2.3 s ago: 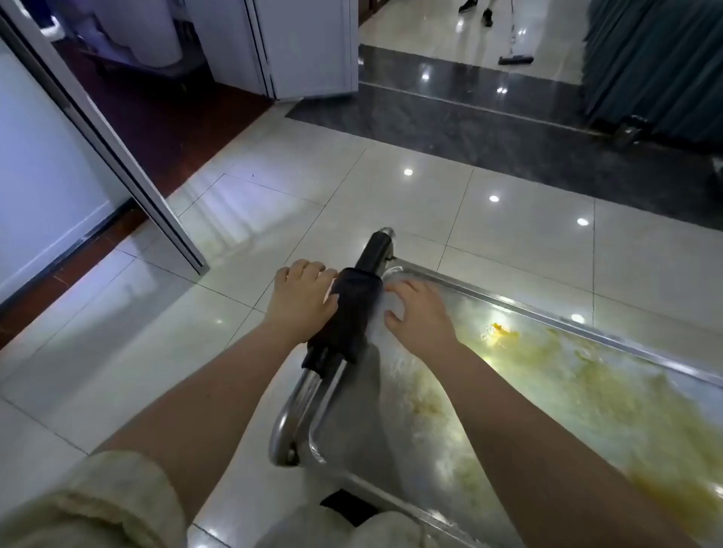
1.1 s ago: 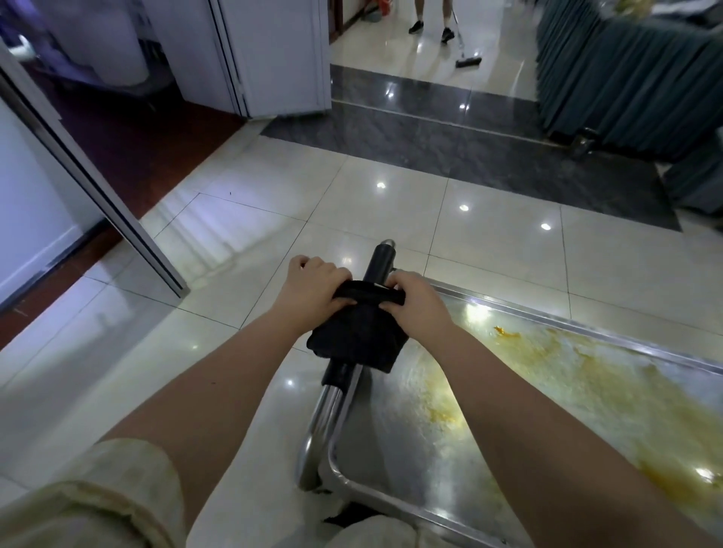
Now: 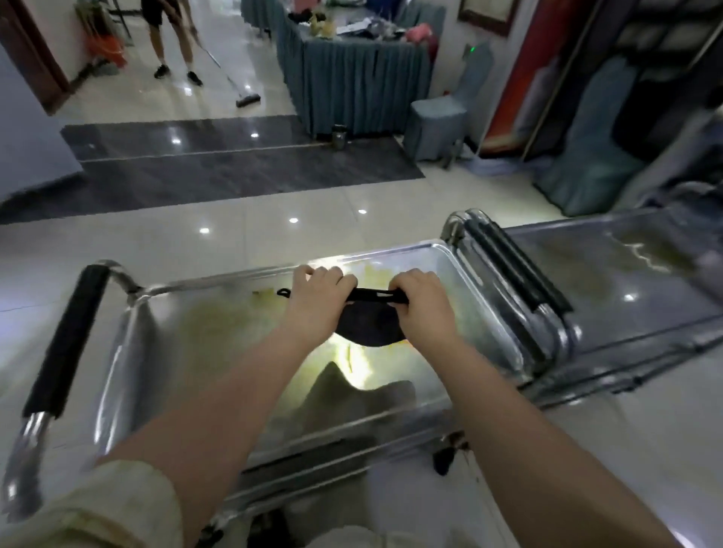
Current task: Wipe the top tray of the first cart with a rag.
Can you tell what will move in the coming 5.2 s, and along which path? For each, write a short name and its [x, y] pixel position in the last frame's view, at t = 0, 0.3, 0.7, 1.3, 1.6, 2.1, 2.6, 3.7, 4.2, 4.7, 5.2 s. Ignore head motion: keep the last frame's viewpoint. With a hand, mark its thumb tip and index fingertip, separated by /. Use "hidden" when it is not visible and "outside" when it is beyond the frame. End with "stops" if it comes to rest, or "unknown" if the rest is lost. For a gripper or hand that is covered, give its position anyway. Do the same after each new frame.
dark gray rag with hanging loop: [368, 314] [491, 367] [515, 367] [470, 357] [468, 358] [425, 298] [403, 268] [438, 258] [444, 262] [452, 277] [448, 298]
left hand: [330, 310]/[339, 296] [458, 357]/[465, 346] [484, 355]/[495, 346] [406, 332]/[401, 314] [383, 317]/[376, 301] [380, 319]/[372, 302] [378, 317]/[368, 300] [376, 313]/[364, 297] [358, 313]/[346, 296] [350, 315]/[341, 298] [349, 318]/[342, 301]
right hand: [406, 300]/[392, 293] [535, 361]/[519, 348] [543, 362]/[539, 350] [450, 355]/[445, 327] [449, 357]/[441, 332] [409, 301]/[405, 282] [386, 268]/[385, 253] [422, 258]/[428, 244] [432, 262]/[437, 249] [436, 276]/[440, 262] [431, 301]/[434, 283]

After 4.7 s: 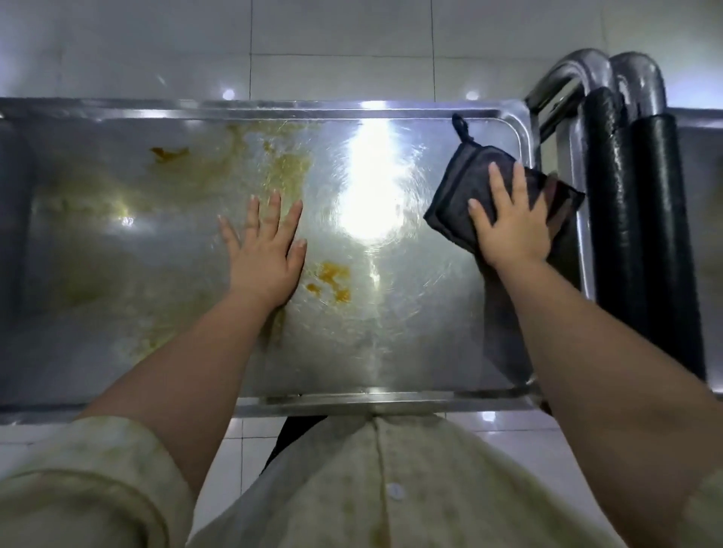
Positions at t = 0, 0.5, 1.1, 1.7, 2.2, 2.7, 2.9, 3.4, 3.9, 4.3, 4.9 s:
dark gray rag with hanging loop: [503, 206] [476, 246] [507, 297] [495, 328] [486, 355] [362, 352] [481, 358] [489, 332] [387, 282] [340, 251] [411, 202]
left hand: [299, 236]/[294, 201] [296, 244]/[293, 207] [290, 249]/[291, 215] [270, 285]/[272, 249] [270, 282]/[274, 246] [269, 282]/[272, 246] [271, 282]/[272, 245] [273, 282]/[273, 246] [262, 268]/[268, 234] [258, 252]/[259, 218] [258, 250]/[248, 207]
right hand: [473, 199]/[496, 167] [443, 247]/[465, 210] [478, 289]/[505, 258] [463, 326]/[491, 289] [451, 360]/[471, 315] [333, 370]/[340, 321] [451, 362]/[472, 319] [457, 326]/[486, 290] [358, 289]/[371, 244] [302, 262]/[311, 216] [373, 201]/[402, 167]

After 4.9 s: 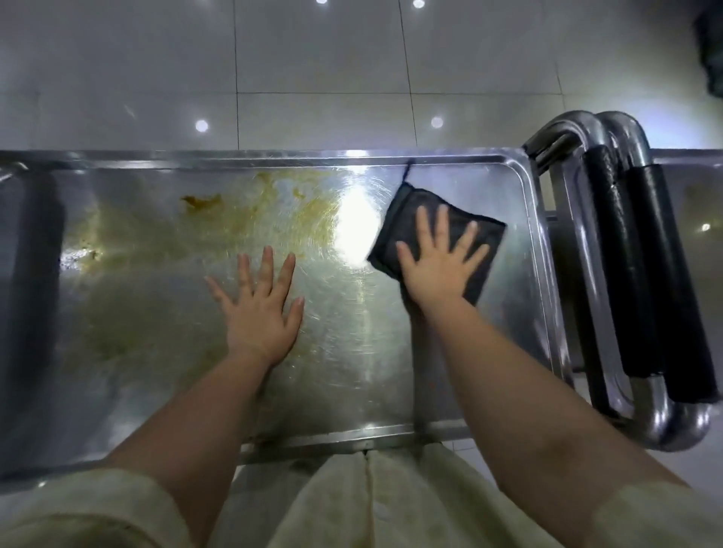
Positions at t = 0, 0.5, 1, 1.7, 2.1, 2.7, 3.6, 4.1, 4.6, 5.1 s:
dark gray rag with hanging loop: [436, 241] [496, 192] [336, 193] [376, 181] [382, 320] [424, 358] [446, 282] [485, 282] [487, 146] [489, 325]
left hand: [296, 294]/[284, 253] [300, 285]/[285, 246] [293, 280]/[274, 243] [294, 273]/[278, 235] [296, 272]/[280, 234] [307, 267]/[289, 229] [318, 252]/[305, 218] [320, 248]/[306, 214] [321, 246]/[307, 210] [321, 246]/[309, 208]
right hand: [401, 241]/[425, 208] [467, 195]/[492, 172] [308, 207]/[312, 169] [343, 191]/[355, 157] [357, 340]/[353, 296] [395, 379]/[395, 336] [420, 293]/[419, 255] [459, 297]/[463, 262] [461, 156]/[472, 126] [461, 341]/[465, 303]

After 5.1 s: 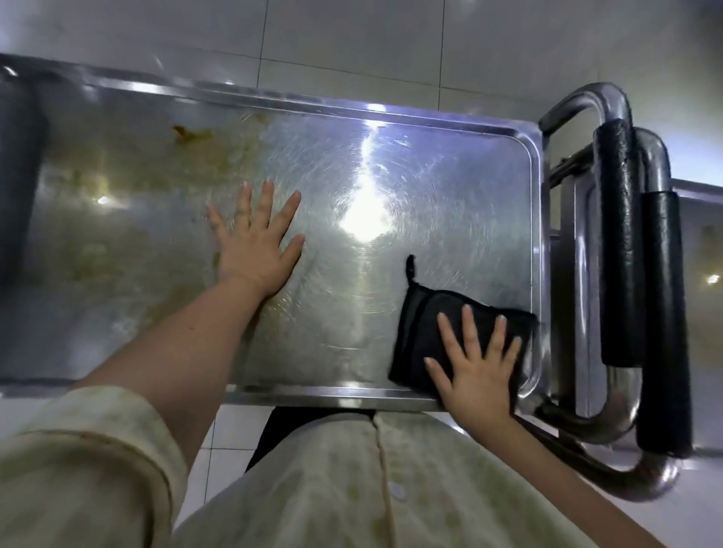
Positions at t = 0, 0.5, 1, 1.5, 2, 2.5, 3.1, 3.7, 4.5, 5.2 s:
dark gray rag with hanging loop: [461, 345] [302, 338] [149, 332] [208, 358] [116, 324] [236, 154] [242, 283] [234, 228] [198, 175] [137, 158]
left hand: [299, 233]/[291, 191] [289, 301]/[282, 259] [199, 338]/[177, 287] [260, 366]/[238, 312] [182, 336]/[165, 285] [291, 176]/[289, 131] [292, 313]/[297, 267] [288, 255]/[288, 211] [258, 190]/[244, 148] [199, 175]/[187, 129]
right hand: [428, 356]/[441, 317] [327, 329]/[333, 288] [352, 327]/[357, 289] [353, 328]/[358, 290] [334, 248]/[345, 214] [332, 242]/[349, 211] [333, 241]/[349, 211] [336, 243]/[350, 210] [302, 255]/[325, 213] [299, 257]/[315, 215]

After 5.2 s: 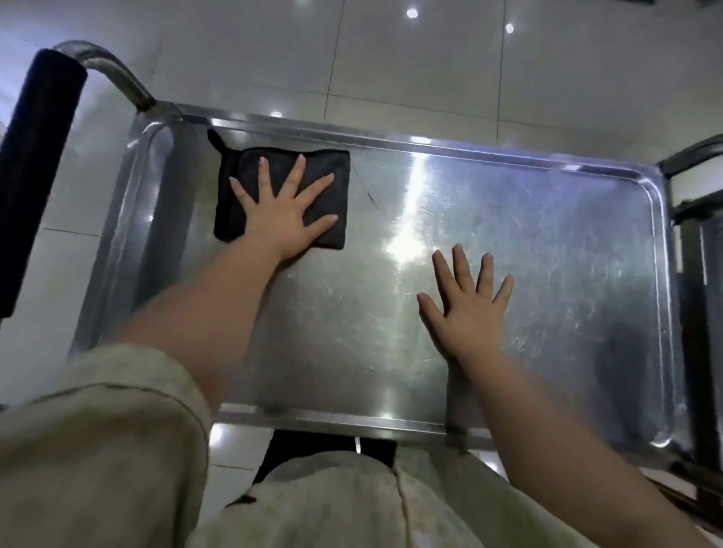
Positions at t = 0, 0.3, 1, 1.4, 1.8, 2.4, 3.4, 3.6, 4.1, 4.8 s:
dark gray rag with hanging loop: [282, 198] [278, 187] [282, 175] [211, 167] [294, 178] [208, 196] [173, 234] [159, 335] [166, 214] [246, 338]
left hand: [335, 214]/[326, 171] [328, 210]/[322, 169] [334, 200]/[328, 156] [267, 188]/[255, 145] [347, 202]/[339, 160] [264, 220]/[256, 174] [227, 259]/[220, 210] [213, 363]/[210, 312] [225, 235]/[214, 188] [301, 376]/[291, 317]
right hand: [423, 294]/[439, 253] [386, 257]/[401, 223] [356, 235]/[374, 202] [354, 235]/[371, 202] [357, 234]/[374, 202] [351, 237]/[369, 203] [341, 234]/[370, 200] [325, 246]/[352, 203] [327, 299]/[339, 260] [330, 291]/[339, 252]

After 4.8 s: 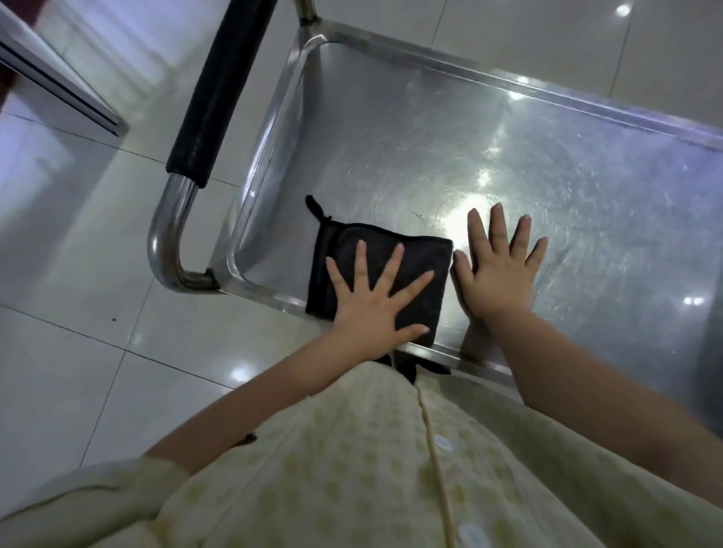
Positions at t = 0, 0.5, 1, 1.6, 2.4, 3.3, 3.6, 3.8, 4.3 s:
dark gray rag with hanging loop: [380, 281] [300, 246] [291, 230] [413, 97] [454, 116] [496, 172] [543, 129] [519, 237] [521, 329]
left hand: [427, 327]/[427, 268] [360, 283]/[347, 227] [345, 265]/[331, 209] [461, 141]/[461, 95] [507, 155]/[504, 106] [552, 213]/[548, 161] [595, 176]/[590, 126] [565, 287]/[566, 231] [519, 384]/[504, 346]
right hand: [461, 252]/[477, 214] [461, 251]/[477, 212] [464, 250]/[478, 213] [469, 247]/[484, 210] [468, 248]/[488, 213] [576, 268]/[601, 239] [584, 266]/[608, 236] [592, 265]/[616, 235] [562, 351]/[564, 334]

